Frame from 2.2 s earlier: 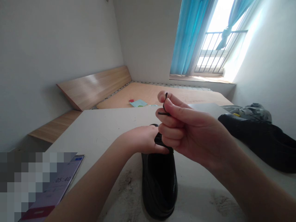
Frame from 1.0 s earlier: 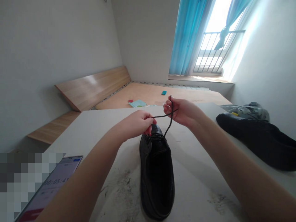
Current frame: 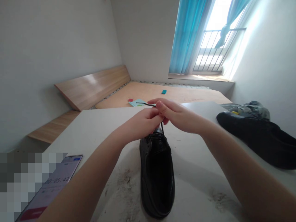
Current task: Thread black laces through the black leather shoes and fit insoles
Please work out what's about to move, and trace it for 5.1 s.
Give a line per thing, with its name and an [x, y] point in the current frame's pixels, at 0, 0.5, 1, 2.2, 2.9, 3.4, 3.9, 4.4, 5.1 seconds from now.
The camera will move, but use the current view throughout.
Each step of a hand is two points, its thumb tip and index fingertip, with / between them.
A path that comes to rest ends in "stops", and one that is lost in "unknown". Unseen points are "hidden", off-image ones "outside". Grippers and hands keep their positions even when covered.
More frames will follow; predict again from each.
black shoelace: [162, 127] [157, 121] [159, 124] [157, 138] [159, 138] [159, 138] [162, 134] [158, 135] [158, 134]
left hand: [165, 116]/[164, 127] [161, 115]/[157, 122] [163, 116]/[160, 126] [140, 124]/[138, 139] [154, 140]/[146, 146] [149, 141]/[142, 151] [157, 134]/[161, 134] [159, 133]/[158, 132] [160, 134]/[160, 131]
right hand: [154, 103]/[151, 112] [159, 130]/[166, 137] [159, 124]/[159, 130] [173, 127]/[175, 133] [165, 137]/[170, 142] [169, 138]/[178, 143] [167, 134]/[166, 137] [160, 138]/[158, 139] [160, 134]/[157, 136]

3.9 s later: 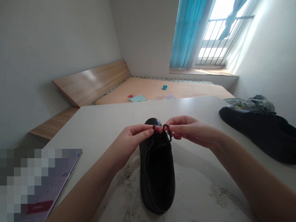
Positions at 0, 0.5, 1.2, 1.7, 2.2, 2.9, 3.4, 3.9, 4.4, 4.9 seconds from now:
black shoelace: [162, 129] [158, 131] [158, 129] [158, 130] [158, 131] [160, 132] [159, 134] [156, 133] [160, 132] [160, 133]
left hand: [156, 130]/[161, 130] [159, 128]/[158, 127] [160, 130]/[160, 126] [162, 129]/[161, 133] [160, 127]/[159, 132] [161, 131]/[161, 132] [161, 134]/[161, 133] [157, 135]/[160, 130] [157, 137]/[161, 137] [157, 136]/[155, 140]
right hand: [167, 129]/[166, 133] [159, 133]/[158, 134] [160, 130]/[156, 131] [159, 130]/[163, 131] [160, 133]/[164, 136] [161, 136]/[160, 137] [158, 136]/[163, 140] [160, 136]/[165, 138] [161, 134]/[162, 136] [162, 130]/[165, 134]

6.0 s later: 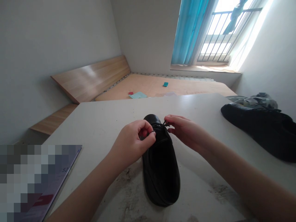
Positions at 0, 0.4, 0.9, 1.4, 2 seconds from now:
black leather shoe: [160, 162] [160, 162] [160, 162] [164, 157] [252, 134]
black shoelace: [160, 127] [159, 126] [157, 125] [158, 123] [242, 108]
left hand: [153, 134]/[150, 137] [154, 133]/[149, 137] [148, 123]/[146, 129] [147, 122]/[145, 126] [150, 124]/[147, 128]
right hand: [164, 117]/[164, 121] [166, 116]/[167, 121] [169, 148]/[175, 154] [178, 179]/[190, 186] [278, 147]/[287, 146]

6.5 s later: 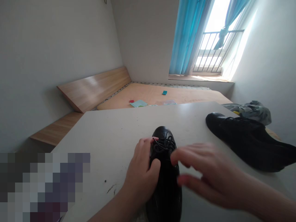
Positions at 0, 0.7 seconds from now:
black leather shoe: [164, 173] [167, 167]
left hand: [153, 159]/[159, 141] [154, 149]/[163, 149]
right hand: [171, 167]/[172, 165] [159, 140]/[161, 142]

